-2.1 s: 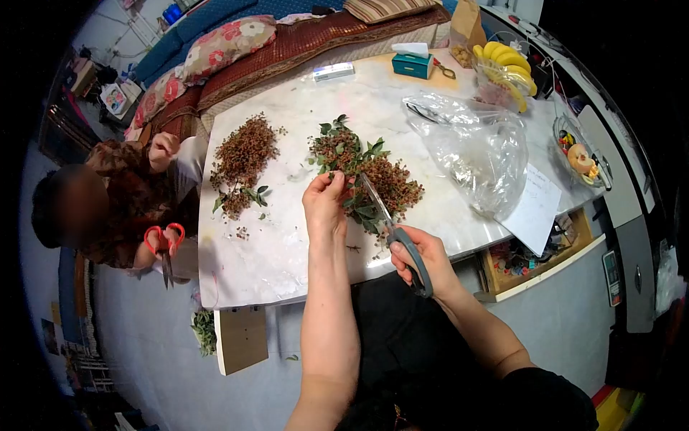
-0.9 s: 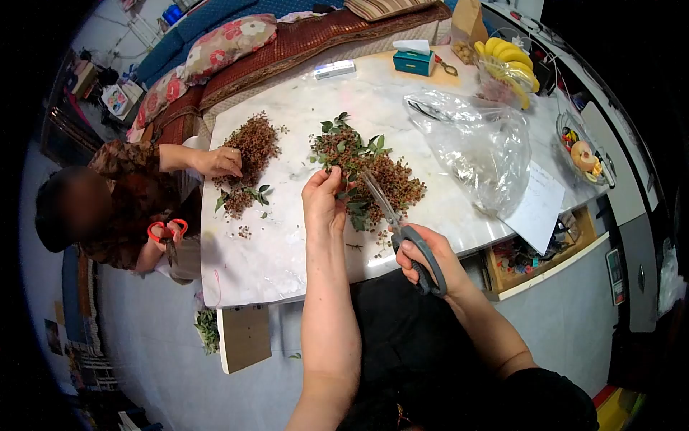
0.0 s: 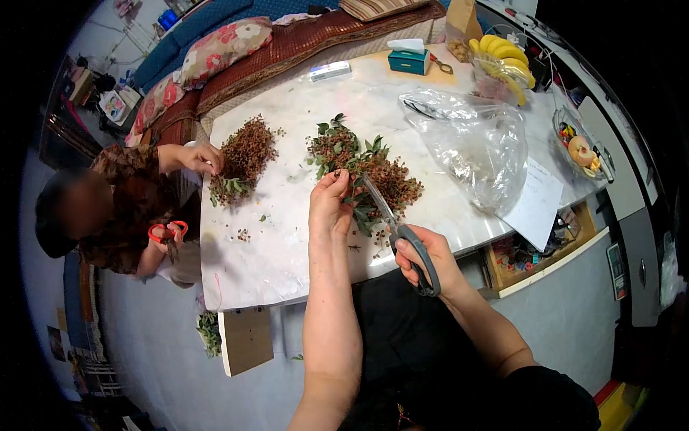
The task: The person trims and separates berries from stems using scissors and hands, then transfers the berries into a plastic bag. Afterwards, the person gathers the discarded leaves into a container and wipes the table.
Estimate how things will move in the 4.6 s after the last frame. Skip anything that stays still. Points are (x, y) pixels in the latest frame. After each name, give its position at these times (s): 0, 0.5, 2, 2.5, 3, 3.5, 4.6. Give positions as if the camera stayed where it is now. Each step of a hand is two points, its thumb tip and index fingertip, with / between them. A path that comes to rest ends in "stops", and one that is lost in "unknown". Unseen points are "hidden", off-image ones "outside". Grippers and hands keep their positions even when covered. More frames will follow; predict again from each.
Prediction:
grey-handled scissors: (395, 227) (400, 226) (399, 229) (401, 231) (401, 232) (401, 229) (434, 212)
small leafy berry sprig: (360, 199) (351, 197) (355, 190) (354, 191) (357, 192) (355, 194) (180, 322)
left hand: (344, 170)/(345, 172) (333, 168)/(333, 168) (341, 166)/(342, 164) (341, 166)/(342, 165) (345, 168)/(346, 167) (343, 167)/(344, 165) (168, 326)/(166, 325)
right hand: (400, 241)/(387, 234) (405, 240)/(393, 229) (402, 250)/(395, 228) (402, 251)/(396, 229) (400, 251)/(396, 228) (404, 250)/(400, 227) (436, 221)/(435, 221)

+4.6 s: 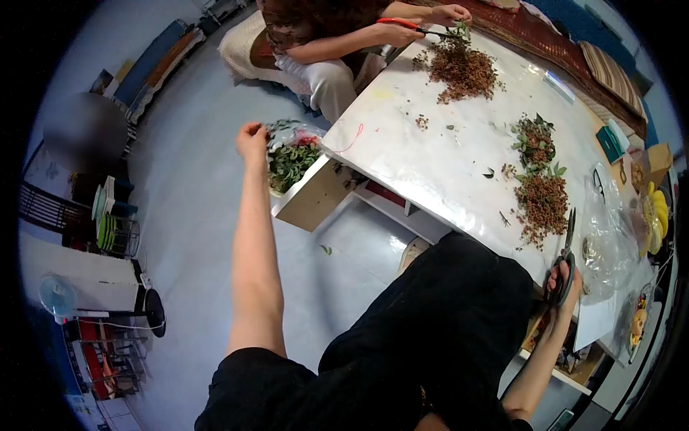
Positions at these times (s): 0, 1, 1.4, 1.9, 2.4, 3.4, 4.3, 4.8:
berry sprig with long green leaves: hidden hidden hidden hidden (550, 176) (536, 207) stops
left hand: (264, 125)/(261, 123) (543, 195)/(545, 189) (549, 176)/(548, 177) (558, 165)/(563, 163) (554, 171)/(555, 167) (537, 207)/(544, 205) unknown

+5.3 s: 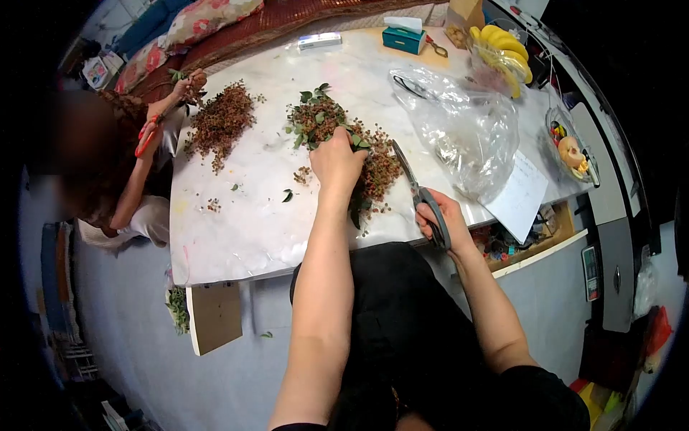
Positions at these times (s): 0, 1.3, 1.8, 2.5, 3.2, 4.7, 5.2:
grey-handled scissors: (417, 191) (417, 191) (417, 191) (406, 208) (397, 201) stops
berry sprig with long green leaves: (361, 172) (320, 169) (322, 170) (349, 136) (358, 133) (362, 136) (363, 135)
left hand: (356, 150)/(346, 144) (292, 180)/(293, 166) (299, 178)/(295, 171) (319, 141)/(313, 138) (335, 139)/(330, 139) (338, 140)/(335, 140) (337, 142)/(337, 140)
right hand: (417, 206)/(412, 195) (418, 206)/(413, 193) (418, 206)/(414, 196) (406, 228)/(404, 200) (400, 218)/(389, 201) (394, 223)/(393, 195) (402, 219)/(393, 202)

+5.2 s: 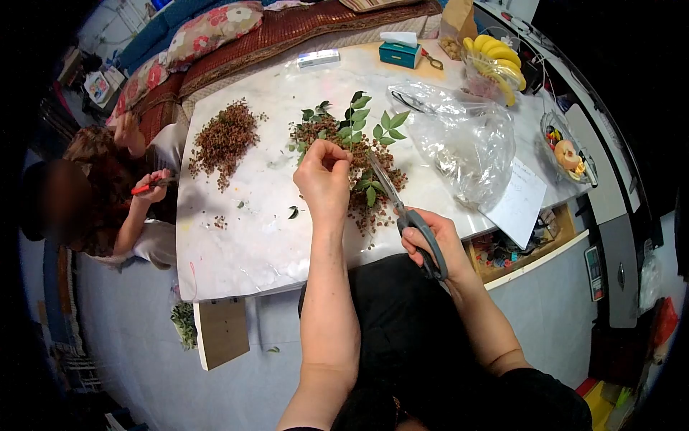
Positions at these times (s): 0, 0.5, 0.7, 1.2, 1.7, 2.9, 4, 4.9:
grey-handled scissors: (403, 212) (404, 202) (411, 202) (415, 196) (413, 200) (412, 200) (409, 210) (417, 205)
left hand: (340, 159)/(340, 158) (345, 159)/(345, 157) (348, 156)/(347, 158) (353, 154)/(345, 157) (348, 154)/(340, 155) (351, 153)/(344, 149) (359, 159)/(357, 153) (356, 156)/(355, 154)
right hand: (405, 231)/(396, 216) (420, 219)/(398, 214) (428, 214)/(402, 211) (434, 204)/(401, 206) (428, 216)/(406, 213) (427, 217)/(406, 214) (412, 229)/(404, 213) (422, 226)/(422, 202)

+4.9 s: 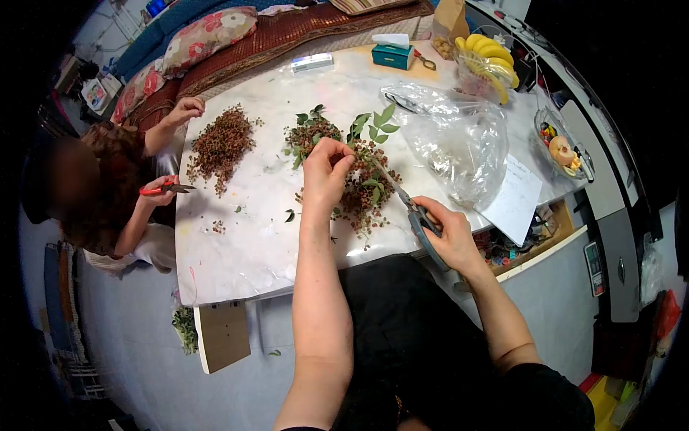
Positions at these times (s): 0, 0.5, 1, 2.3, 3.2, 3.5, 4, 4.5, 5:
left hand: (349, 158)/(348, 157) (355, 160)/(355, 158) (359, 157)/(357, 154) (359, 154)/(357, 152) (361, 156)/(361, 155) (364, 157)/(362, 156) (348, 153)/(347, 152) (355, 152)/(353, 152) (366, 158)/(363, 156)
right hand: (415, 226)/(415, 202) (419, 225)/(418, 197) (410, 226)/(410, 206) (405, 219)/(393, 218) (409, 211)/(391, 206) (405, 213)/(390, 208) (404, 218)/(392, 213) (408, 212)/(393, 209) (416, 210)/(400, 206)

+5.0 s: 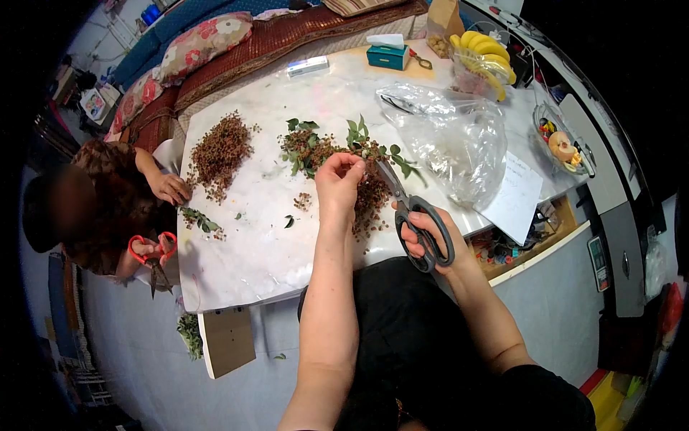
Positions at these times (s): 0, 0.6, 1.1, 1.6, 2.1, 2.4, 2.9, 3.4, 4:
grey-handled scissors: (404, 200) (407, 207) (415, 213) (417, 211) (452, 186) (423, 183) (420, 176) (417, 172) (416, 170)
left hand: (361, 162)/(359, 159) (358, 160)/(356, 157) (360, 163)/(360, 160) (355, 163)/(354, 159) (343, 161)/(342, 158) (349, 164)/(346, 161) stops
right hand: (412, 213)/(397, 210) (416, 225)/(399, 217) (417, 231)/(413, 208) (424, 231)/(419, 204) (456, 210)/(457, 179) (444, 208)/(437, 178) (446, 196)/(433, 170) (450, 181)/(435, 166) (449, 177)/(433, 163)

